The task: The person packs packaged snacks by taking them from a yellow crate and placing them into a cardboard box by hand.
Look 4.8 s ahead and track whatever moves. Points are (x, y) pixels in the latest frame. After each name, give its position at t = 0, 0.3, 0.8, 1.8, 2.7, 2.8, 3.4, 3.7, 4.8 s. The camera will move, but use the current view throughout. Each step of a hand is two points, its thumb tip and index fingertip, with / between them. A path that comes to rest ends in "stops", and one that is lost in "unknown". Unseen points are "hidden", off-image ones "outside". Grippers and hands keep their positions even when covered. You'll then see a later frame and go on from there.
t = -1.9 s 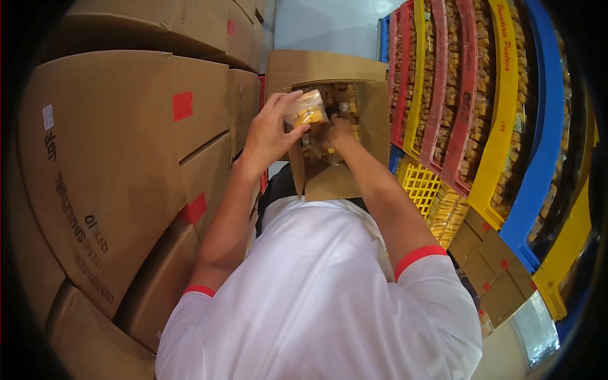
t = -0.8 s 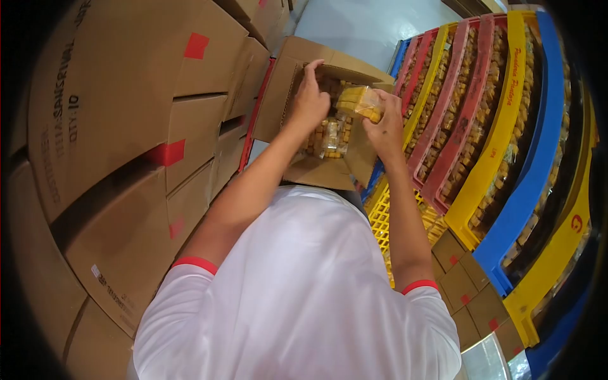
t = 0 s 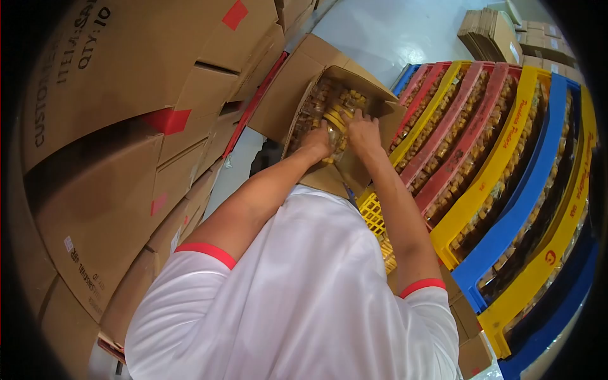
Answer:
open cardboard box: (340, 128) (340, 128) (340, 128) (340, 128) (344, 136) (346, 138) (344, 137) (345, 134) (324, 121)
left hand: (335, 148)/(322, 124) (331, 151)/(322, 127) (340, 129)/(333, 118) (330, 127)/(330, 122) (309, 119)/(315, 97) (308, 118)/(313, 95) (310, 119)/(316, 95) (309, 118)/(316, 93) (330, 129)/(332, 103)
right hand: (352, 132)/(344, 109) (349, 136)/(338, 116) (347, 140)/(337, 120) (332, 134)/(331, 128) (323, 122)/(341, 109) (324, 122)/(343, 108) (316, 121)/(339, 108) (314, 118)/(336, 106) (312, 115)/(325, 105)

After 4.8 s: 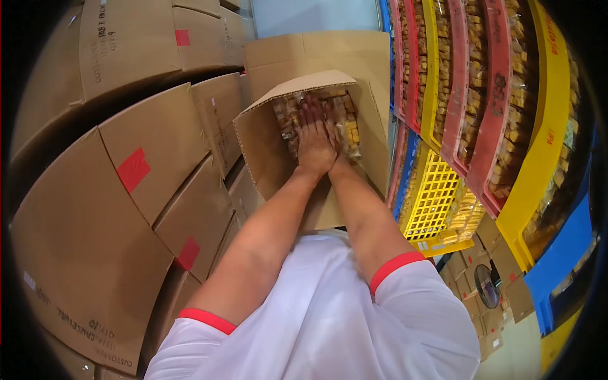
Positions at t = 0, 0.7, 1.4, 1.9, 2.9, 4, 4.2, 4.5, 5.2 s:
open cardboard box: (312, 142) (312, 142) (318, 139) (307, 116) stops
bunch of wrapped yellow snack packs: hidden hidden hidden (464, 215) (464, 215) (464, 215) (464, 215) (465, 212) (470, 235)
left hand: (332, 134)/(313, 107) (327, 128)/(319, 114) (262, 141)/(238, 115) (445, 267)/(452, 255) (464, 226)/(463, 215) (468, 206)/(474, 196) (472, 201)/(478, 192) (463, 208)/(471, 199) (476, 224)/(468, 214)
right hand: (303, 133)/(311, 110) (303, 137)/(309, 115) (378, 170)/(386, 153) (409, 231)/(412, 221) (422, 236)/(419, 234) (462, 225)/(462, 226) (461, 221)/(459, 221) (464, 222)/(458, 219) (468, 251)/(467, 240)

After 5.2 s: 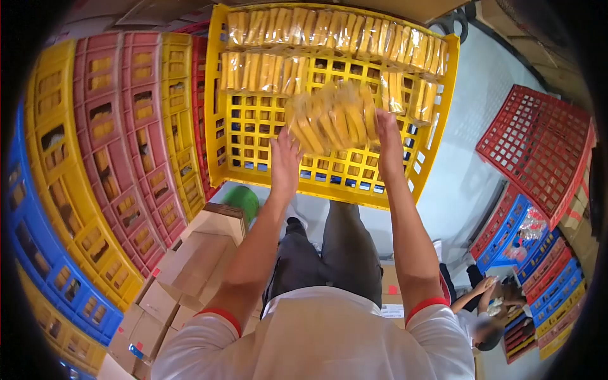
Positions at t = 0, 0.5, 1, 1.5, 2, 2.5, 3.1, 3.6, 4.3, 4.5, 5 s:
bunch of wrapped yellow snack packs: (333, 118) (205, 293) (167, 343) (189, 325) (202, 314) (201, 308) (189, 318) (198, 308) (204, 300) (207, 294) (207, 295)
left hand: (271, 138)/(288, 125) (174, 304)/(181, 273) (161, 346)/(162, 333) (187, 327)/(190, 323) (200, 313)/(200, 308) (203, 304)/(201, 289) (198, 307)/(199, 300) (200, 303)/(201, 299) (196, 299)/(199, 281) (195, 290)/(205, 276) (187, 286)/(202, 275)
right hand: (390, 115)/(370, 108) (246, 293)/(240, 276) (166, 341)/(149, 324) (187, 323)/(173, 307) (192, 312)/(191, 303) (190, 311)/(187, 304) (170, 322)/(170, 319) (185, 304)/(184, 300) (175, 304)/(175, 299) (181, 296)/(182, 285) (193, 292)/(194, 285)

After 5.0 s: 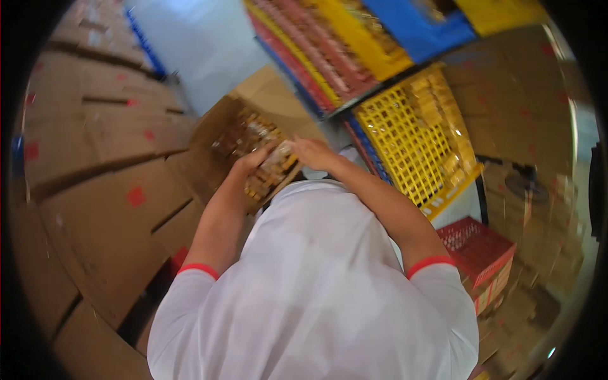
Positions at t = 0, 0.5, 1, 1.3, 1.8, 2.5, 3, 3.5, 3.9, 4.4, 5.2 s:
bunch of wrapped yellow snack packs: (427, 106) (427, 106) (427, 106) (427, 106) (426, 110) (442, 124) (448, 151) (261, 131) (217, 136) (224, 133) (215, 136)
left hand: (278, 138)/(281, 149) (244, 127)/(243, 141) (396, 155)/(398, 136) (420, 130)/(422, 114) (427, 115)/(423, 100) (445, 120)/(438, 109) (438, 144)/(425, 130) (216, 165)/(216, 149) (200, 160)/(194, 157) (236, 152)/(220, 137) (241, 141)/(242, 139)
right hand: (290, 151)/(288, 146) (351, 156)/(351, 143) (419, 186)/(422, 183) (436, 179)/(437, 178) (436, 141)/(432, 142) (444, 145)/(448, 139) (457, 182)/(470, 163) (321, 161)/(322, 112) (248, 130)/(236, 100) (249, 129)/(241, 103) (246, 139)/(225, 124)

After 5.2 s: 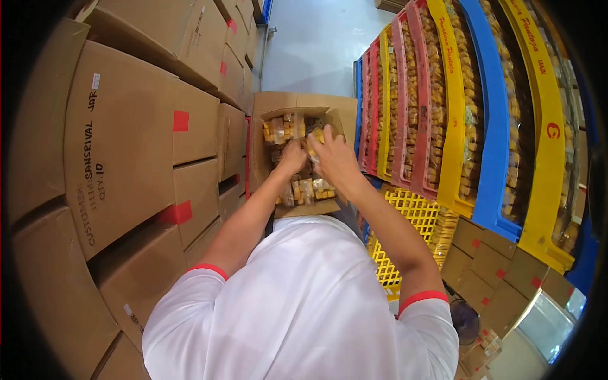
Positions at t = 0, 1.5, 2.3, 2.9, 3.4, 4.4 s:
left hand: (306, 152)/(306, 149) (307, 130)/(319, 126) (285, 140)/(282, 136) (328, 152)/(327, 161) (395, 230)/(396, 222) (436, 213)/(448, 203)
right hand: (321, 162)/(316, 136) (317, 144)/(317, 124) (315, 154)/(316, 124) (348, 190)/(356, 170) (366, 263)/(363, 266) (415, 284)/(421, 287)

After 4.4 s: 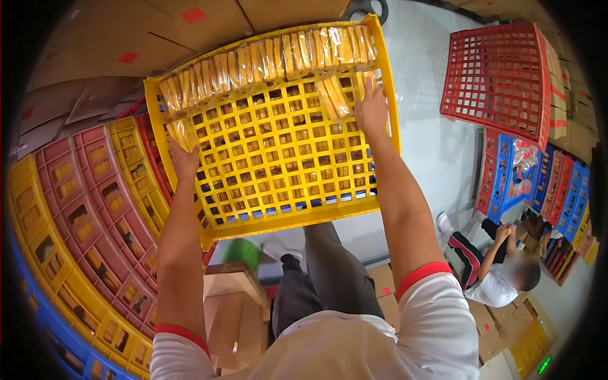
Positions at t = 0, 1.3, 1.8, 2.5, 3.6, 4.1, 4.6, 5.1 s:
clear pack of yellow snacks: (182, 134) outside outside outside outside (210, 374) (210, 363) (207, 367)
clear pack of yellow snacks: (367, 85) outside outside outside outside outside outside outside
left hand: (197, 143)/(170, 134) (221, 367)/(202, 351) outside outside/(201, 379) (214, 364)/(199, 361) (213, 351)/(213, 345) (207, 334)/(206, 329) (206, 349)/(205, 338)
right hand: (364, 101)/(372, 78) outside/(205, 365) outside (233, 363)/(219, 362) (226, 372)/(206, 368) (217, 366)/(204, 365) (215, 363)/(204, 359) (219, 360)/(205, 360)

